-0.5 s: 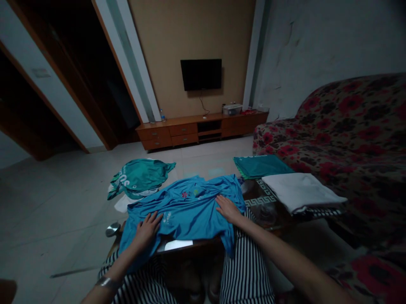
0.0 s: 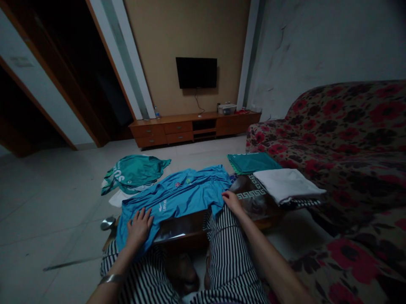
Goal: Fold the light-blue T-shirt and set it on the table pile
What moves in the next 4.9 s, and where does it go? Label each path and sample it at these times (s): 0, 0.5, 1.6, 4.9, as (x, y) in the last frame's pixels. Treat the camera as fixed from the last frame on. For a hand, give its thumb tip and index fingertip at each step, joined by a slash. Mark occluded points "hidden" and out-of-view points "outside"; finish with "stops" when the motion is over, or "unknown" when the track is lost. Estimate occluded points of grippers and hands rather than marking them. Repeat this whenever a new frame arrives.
light-blue T-shirt: (179, 197) (179, 199) (185, 207) (181, 200)
left hand: (152, 217)/(152, 210) (126, 226)/(124, 224) (120, 247)/(119, 251) (111, 243)/(111, 237)
right hand: (224, 195)/(220, 194) (229, 208)/(227, 208) (259, 217)/(256, 212) (246, 194)/(247, 199)

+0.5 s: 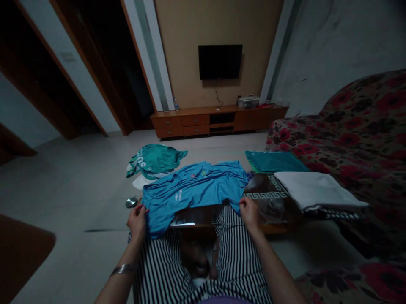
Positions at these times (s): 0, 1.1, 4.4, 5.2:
light-blue T-shirt: (193, 189) (199, 197) (197, 190) (197, 193)
left hand: (145, 207)/(144, 205) (140, 224)/(138, 227) (133, 220)/(133, 214) unknown
right hand: (244, 204)/(241, 204) (276, 219)/(273, 213) (265, 193)/(266, 198) (261, 199)/(261, 202)

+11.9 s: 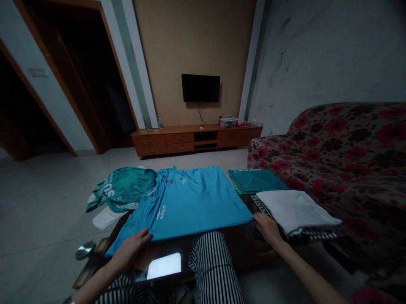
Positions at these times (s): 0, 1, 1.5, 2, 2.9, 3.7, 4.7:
light-blue T-shirt: (189, 203) (194, 228) (191, 231) (191, 225) (191, 225) (187, 220) (189, 221)
left hand: (142, 244)/(153, 239) (140, 221)/(138, 219) (105, 249)/(105, 244) (149, 190)/(149, 193) (158, 180)/(154, 182) (151, 179)/(148, 180) (163, 177)/(159, 168)
right hand: (257, 221)/(253, 221) (276, 255)/(274, 250) (278, 262)/(272, 258) (241, 209)/(239, 209) unknown

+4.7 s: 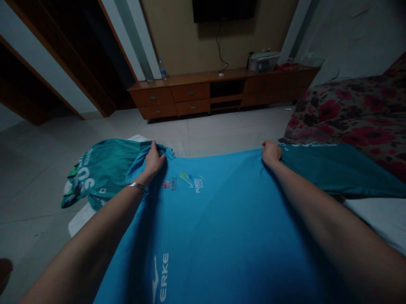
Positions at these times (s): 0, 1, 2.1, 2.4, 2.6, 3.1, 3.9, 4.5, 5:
light-blue T-shirt: (209, 228) (210, 253) (211, 274) (206, 277) (209, 275) (213, 286) (248, 298) (239, 284) (244, 288)
left hand: (164, 155)/(156, 141) (158, 215)/(157, 198) (170, 213)/(167, 204) outside outside outside unknown
right hand: (267, 146)/(264, 144) (308, 224)/(297, 211) outside outside outside outside outside outside outside

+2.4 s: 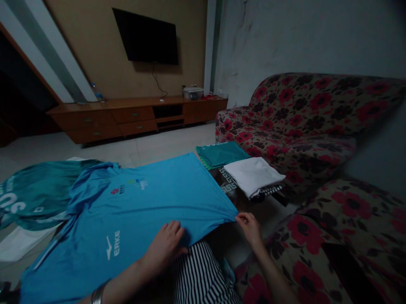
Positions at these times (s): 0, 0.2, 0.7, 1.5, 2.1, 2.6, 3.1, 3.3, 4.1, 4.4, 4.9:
light-blue T-shirt: (143, 215) (146, 216) (146, 216) (158, 205) (156, 205) (160, 208) (162, 207) (163, 208) (161, 211) (157, 217) (153, 222)
left hand: (182, 246)/(183, 236) (149, 269)/(164, 253) (158, 278)/(161, 284) unknown
right hand: (237, 216)/(238, 218) (236, 214)/(238, 215) (239, 216)/(240, 219) (237, 214)/(237, 215) (236, 211)/(237, 214) (242, 214)/(242, 218) (245, 213)/(245, 220) (247, 212)/(246, 219) (244, 218)/(241, 216) (238, 221)/(235, 220) (238, 222)/(235, 220)

